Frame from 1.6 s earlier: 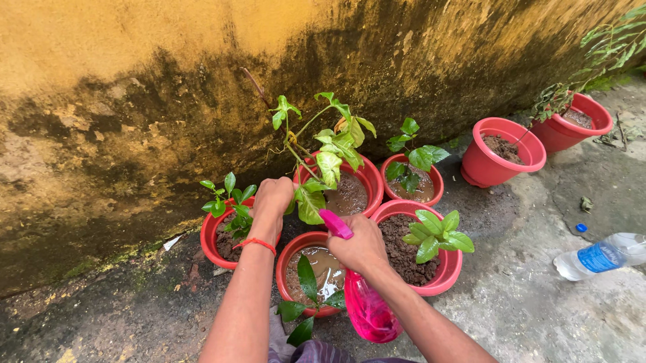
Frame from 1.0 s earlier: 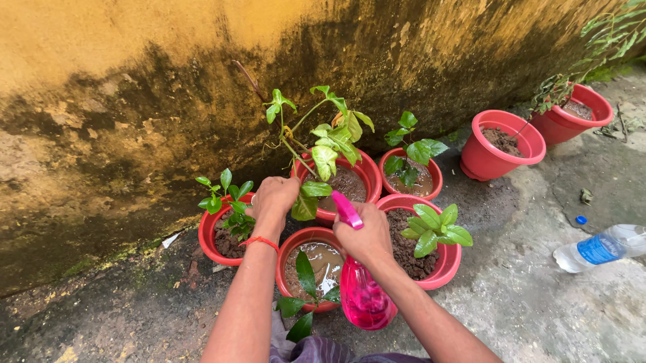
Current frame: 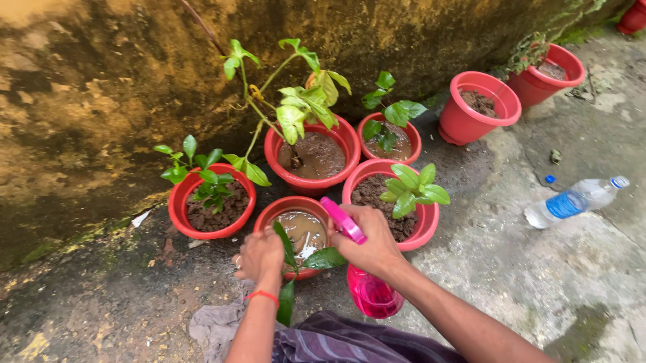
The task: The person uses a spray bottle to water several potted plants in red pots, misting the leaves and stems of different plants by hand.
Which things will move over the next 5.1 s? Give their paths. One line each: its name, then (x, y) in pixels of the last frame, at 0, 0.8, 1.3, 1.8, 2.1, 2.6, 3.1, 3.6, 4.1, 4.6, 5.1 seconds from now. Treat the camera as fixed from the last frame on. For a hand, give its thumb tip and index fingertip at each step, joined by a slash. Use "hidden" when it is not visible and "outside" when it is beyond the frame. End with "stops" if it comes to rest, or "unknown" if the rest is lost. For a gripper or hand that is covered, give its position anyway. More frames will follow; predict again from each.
pink spray bottle: (369, 277) (380, 299) (379, 290) (377, 290) (374, 294) (376, 292) (380, 288) (384, 294) (392, 289) (398, 289) (398, 284)
left hand: (268, 227)/(260, 236) (278, 228)/(285, 233) (280, 230)/(283, 238) (245, 264)/(260, 281) (251, 257)/(250, 255) (265, 243)/(270, 238) (301, 295)/(292, 272) (292, 244)/(286, 233) (287, 244)/(281, 230) (272, 257)/(266, 241) (276, 255)/(271, 242)
right hand: (336, 237)/(336, 233) (339, 267)/(339, 268) (342, 249)/(343, 248) (337, 251)/(334, 252) (331, 262)/(330, 261) (332, 262)/(331, 264) (337, 251)/(337, 251) (342, 264)/(342, 266) (349, 251)/(348, 251) (358, 250)/(352, 246) (360, 233)/(359, 238)

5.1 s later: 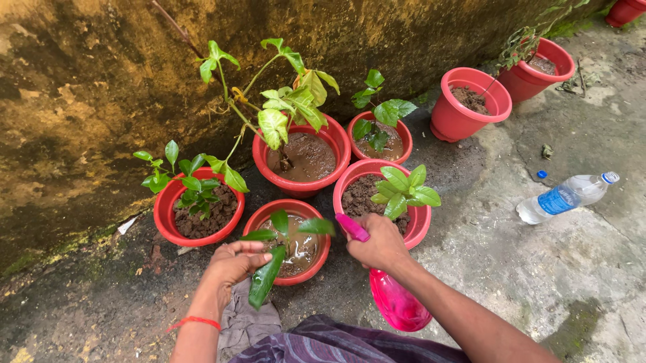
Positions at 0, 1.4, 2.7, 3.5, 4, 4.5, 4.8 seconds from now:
pink spray bottle: (392, 287) (450, 292) (441, 279) (444, 278) (441, 274) stops
left hand: (268, 259)/(263, 246) (377, 198)/(384, 194) (373, 195)/(376, 192) (376, 199)/(379, 199) (379, 206)/(384, 202) (383, 208)/(389, 203) (386, 208)/(390, 202)
right hand: (352, 236)/(351, 241) (428, 236)/(422, 239) (425, 223)/(422, 226) (430, 218)/(424, 222) (432, 216)/(423, 216) (415, 213)/(415, 221) (418, 218)/(414, 220)

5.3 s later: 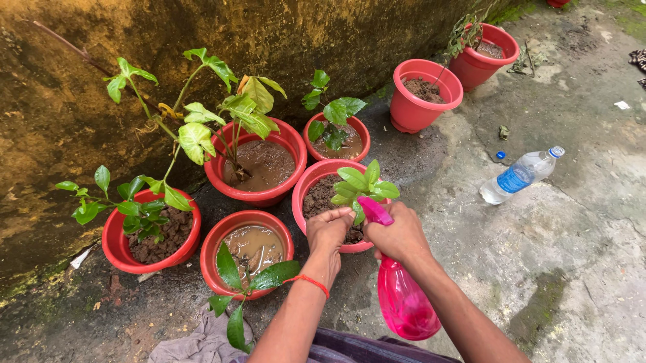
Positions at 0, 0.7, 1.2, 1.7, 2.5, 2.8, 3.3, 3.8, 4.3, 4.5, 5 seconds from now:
pink spray bottle: (401, 284) (390, 270) (380, 267) (329, 255) (271, 254) (269, 255) (271, 256) (275, 255) (275, 259) (270, 255) (261, 251)
left hand: (354, 215)/(351, 211) (343, 209)/(343, 208) (338, 167)/(342, 177) (272, 168)/(272, 164) (185, 133)/(219, 138) (176, 132)/(221, 146) (221, 144)/(209, 131) (215, 117)/(215, 123) (183, 118)/(192, 128) (192, 117)/(198, 128) (117, 93)/(125, 88)
right hand: (369, 225)/(373, 234) (373, 214)/(370, 216) (366, 207)/(361, 208) (318, 188)/(319, 192) (241, 198)/(243, 196) (236, 199)/(238, 196) (247, 195)/(245, 189) (249, 195)/(249, 193) (243, 192)/(246, 200) (244, 192)/(243, 194) (235, 191)/(236, 192)

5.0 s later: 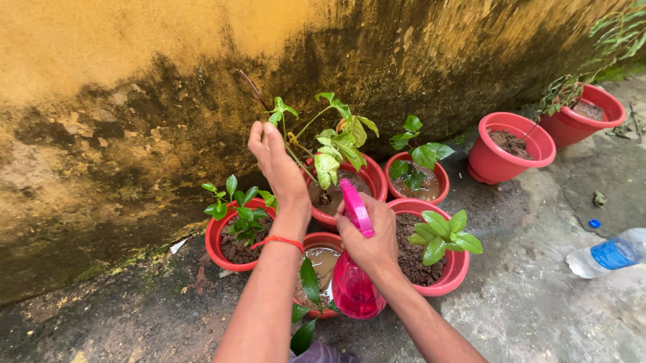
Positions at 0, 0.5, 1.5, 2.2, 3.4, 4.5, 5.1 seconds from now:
pink spray bottle: (356, 273) (348, 271) (345, 272) (336, 270) (354, 259) (353, 274) (356, 273)
left hand: (268, 125)/(265, 119) (282, 128)/(287, 124) (279, 121)/(260, 115) (290, 168)/(297, 152) (352, 113)/(334, 129) (310, 166)/(310, 174) (320, 163)/(316, 169)
right hand: (341, 216)/(341, 216) (333, 215)/(332, 214) (328, 220)/(327, 218) (318, 216)/(316, 215) (352, 199)/(353, 199) (339, 213)/(336, 218) (340, 216)/(338, 219)

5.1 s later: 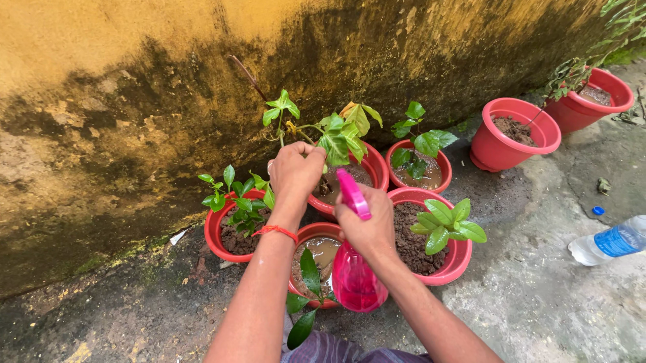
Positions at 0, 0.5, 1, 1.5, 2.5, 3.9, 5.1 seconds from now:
pink spray bottle: (357, 263) (363, 260) (389, 265) (391, 263) (384, 279) (391, 269) (374, 266)
left hand: (320, 150)/(317, 157) (354, 146)/(352, 139) (355, 146)/(346, 147) (335, 164)/(337, 159) (309, 185)/(306, 188) (328, 188)/(324, 188) (303, 188)/(299, 179)
right hand: (341, 206)/(339, 208) (368, 201)/(364, 200) (386, 212)/(388, 213) (375, 205)/(374, 204) (359, 221)/(355, 223) (379, 210)/(378, 216) (352, 216)/(349, 217)

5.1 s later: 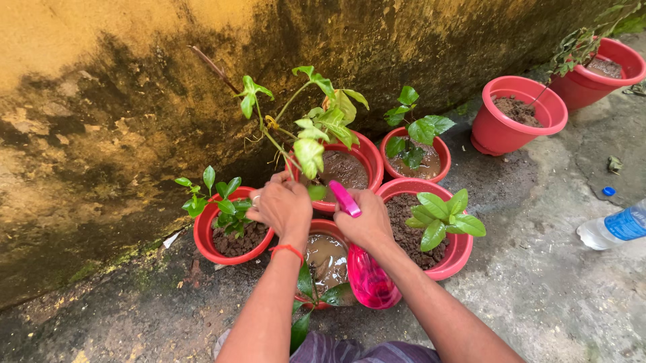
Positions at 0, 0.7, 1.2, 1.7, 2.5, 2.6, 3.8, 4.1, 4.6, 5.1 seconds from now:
pink spray bottle: (368, 265) (386, 270) (376, 268) (365, 277) (374, 269) (372, 267) (407, 263) (426, 248) (475, 211) (469, 227)
left hand: (293, 184)/(289, 176) (306, 170)/(308, 170) (307, 174)/(309, 175) (309, 173)/(311, 175) (306, 174)/(310, 177) (305, 175)/(307, 177) (358, 194)/(352, 189) (369, 179)/(364, 179) (381, 155)/(376, 153) (392, 142)/(388, 136)
right hand: (343, 212)/(341, 214) (360, 213)/(356, 216) (348, 212)/(347, 209) (327, 226)/(328, 226) (348, 209)/(347, 210) (350, 204)/(348, 204) (397, 203)/(394, 204) (425, 185)/(420, 187) (460, 161)/(455, 157) (443, 182)/(440, 184)

